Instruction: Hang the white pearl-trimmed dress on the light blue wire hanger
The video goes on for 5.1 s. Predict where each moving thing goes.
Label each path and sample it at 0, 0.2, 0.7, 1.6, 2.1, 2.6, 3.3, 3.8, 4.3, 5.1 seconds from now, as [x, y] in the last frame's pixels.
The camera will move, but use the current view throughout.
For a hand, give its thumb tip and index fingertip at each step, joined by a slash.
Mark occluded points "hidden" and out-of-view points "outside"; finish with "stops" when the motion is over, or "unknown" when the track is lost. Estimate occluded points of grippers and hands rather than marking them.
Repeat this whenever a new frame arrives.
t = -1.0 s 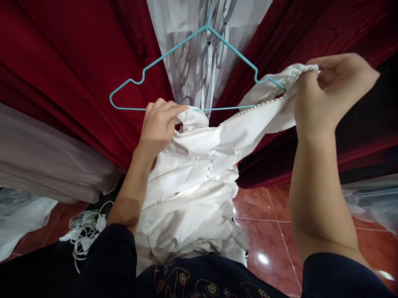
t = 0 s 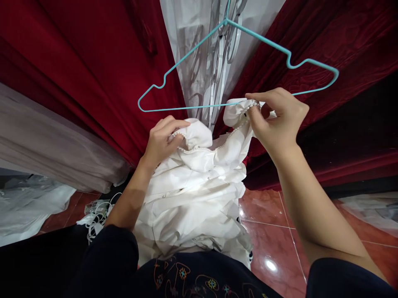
white pearl-trimmed dress: [199, 184] [196, 188] [193, 175] [199, 173] [201, 173] [201, 173] [201, 174] [202, 176] [200, 174] [200, 173]
light blue wire hanger: [226, 22] [226, 23] [223, 23] [219, 21] [218, 22] [221, 21] [224, 22] stops
left hand: [177, 131]/[185, 128] [157, 131]/[161, 128] [142, 41]/[148, 61] [193, 111]/[211, 113] [206, 116]/[212, 115] [212, 122]/[214, 116] [209, 115]/[211, 120] [211, 118]/[214, 120] [179, 104]/[184, 93] [134, 122]/[135, 116]
right hand: [253, 106]/[243, 102] [251, 107]/[241, 104] [246, 109]/[238, 106] [316, 93]/[334, 88] [347, 32]/[333, 39] [313, 38]/[309, 22] [215, 117]/[210, 112] [218, 121]/[213, 115] [219, 118]/[210, 113] [215, 112]/[212, 113]

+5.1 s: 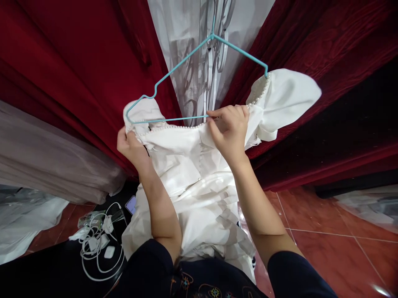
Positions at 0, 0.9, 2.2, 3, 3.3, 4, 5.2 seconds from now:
white pearl-trimmed dress: [198, 178] [200, 182] [195, 187] [193, 185] [199, 182] [200, 180] [200, 176]
left hand: [130, 130]/[131, 123] [164, 121]/[173, 123] [126, 119]/[122, 114] [161, 83]/[165, 86] [195, 110]/[197, 116] [186, 105]/[187, 117] [192, 114]/[182, 119]
right hand: [209, 118]/[207, 119] [241, 93]/[249, 80] [231, 123]/[222, 117] [228, 120]/[220, 118] [227, 121]/[219, 117] [305, 107]/[315, 99] [295, 60]/[293, 50]

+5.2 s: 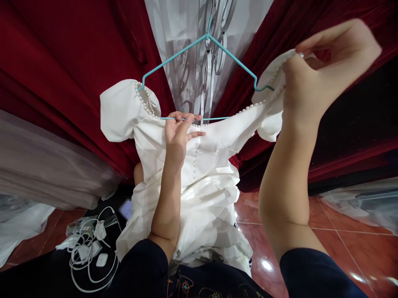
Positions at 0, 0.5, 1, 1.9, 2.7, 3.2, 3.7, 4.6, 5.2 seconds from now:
white pearl-trimmed dress: [198, 178] [199, 180] [197, 182] [197, 180] [193, 187] [196, 186] [197, 183] [197, 193] [191, 188]
left hand: [191, 116]/[181, 121] [190, 117]/[180, 121] [169, 129]/[171, 127] [128, 103]/[134, 103] [146, 141]/[142, 133] [164, 111]/[167, 116] [157, 110]/[160, 115] [162, 128]/[162, 127] [118, 79]/[101, 87]
right hand: [290, 66]/[289, 56] [233, 119]/[232, 108] [214, 127]/[210, 119] [222, 115]/[219, 115] [211, 117]/[210, 118] [225, 119]/[222, 113] [273, 92]/[264, 85] [228, 122]/[222, 117] [229, 122]/[224, 116]

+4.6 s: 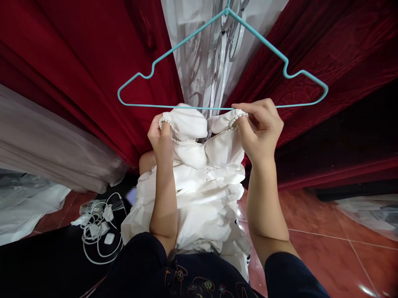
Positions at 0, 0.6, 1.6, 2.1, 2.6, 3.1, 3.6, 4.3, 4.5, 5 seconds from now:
white pearl-trimmed dress: [199, 186] [193, 181] [199, 178] [198, 175] [193, 174] [196, 175] [197, 178] [200, 176] [199, 174] [198, 180]
left hand: [167, 119]/[167, 118] [124, 64]/[107, 73] [186, 94]/[189, 109] [179, 92]/[181, 111] [179, 96]/[180, 112] [181, 98]/[184, 113] [184, 99]/[188, 112] [143, 93]/[140, 75] [121, 86]/[122, 80] [162, 112]/[164, 104]
right hand: [238, 115]/[232, 109] [239, 115]/[234, 108] [243, 120]/[235, 107] [326, 99]/[350, 80] [295, 58]/[296, 46] [257, 94]/[276, 79] [217, 118]/[214, 111] [223, 113]/[216, 111] [220, 109]/[219, 113] [217, 109]/[216, 112]

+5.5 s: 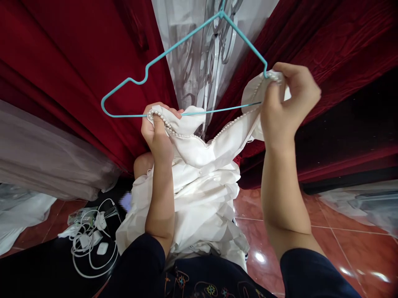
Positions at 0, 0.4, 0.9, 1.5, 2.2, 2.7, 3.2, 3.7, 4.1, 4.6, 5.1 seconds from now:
light blue wire hanger: [221, 13] [221, 12] [223, 23] [229, 19] [224, 13] [219, 12] stops
left hand: [156, 101]/[165, 110] [155, 103]/[164, 110] [163, 105]/[171, 111] [111, 82]/[105, 81] [181, 103]/[191, 99] [178, 103]/[182, 111] [176, 103]/[180, 111] stops
right hand: [276, 77]/[279, 63] [320, 96]/[310, 92] [247, 109]/[237, 109] [247, 111]/[236, 112] [242, 112]/[231, 111] [326, 98]/[341, 92] [311, 85]/[346, 66] unknown

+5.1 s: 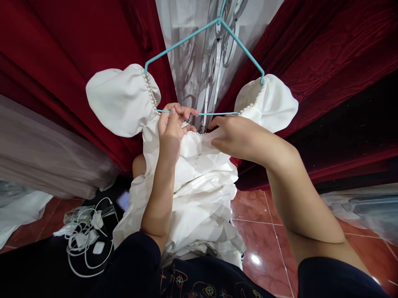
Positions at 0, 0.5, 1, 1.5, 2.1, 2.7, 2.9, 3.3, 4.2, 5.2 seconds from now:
white pearl-trimmed dress: [196, 178] [195, 177] [195, 176] [197, 176] [194, 181] [196, 180] [195, 180] [193, 178] [195, 185] [192, 185]
light blue wire hanger: [220, 20] [219, 21] [221, 20] [224, 24] [225, 23] [224, 18] [222, 18] [219, 19] [225, 22] [226, 25]
left hand: [177, 103]/[179, 113] [178, 103]/[181, 113] [161, 110]/[166, 114] [132, 81]/[135, 77] [143, 125]/[143, 121] [171, 113]/[172, 115] [168, 111]/[169, 114] [163, 108]/[165, 112] [171, 116]/[174, 114] [148, 83]/[149, 61]
right hand: [218, 139]/[210, 132] [216, 125]/[209, 112] [212, 122]/[210, 110] [221, 112]/[215, 112] [220, 110]/[217, 113] [223, 109]/[219, 105] unknown

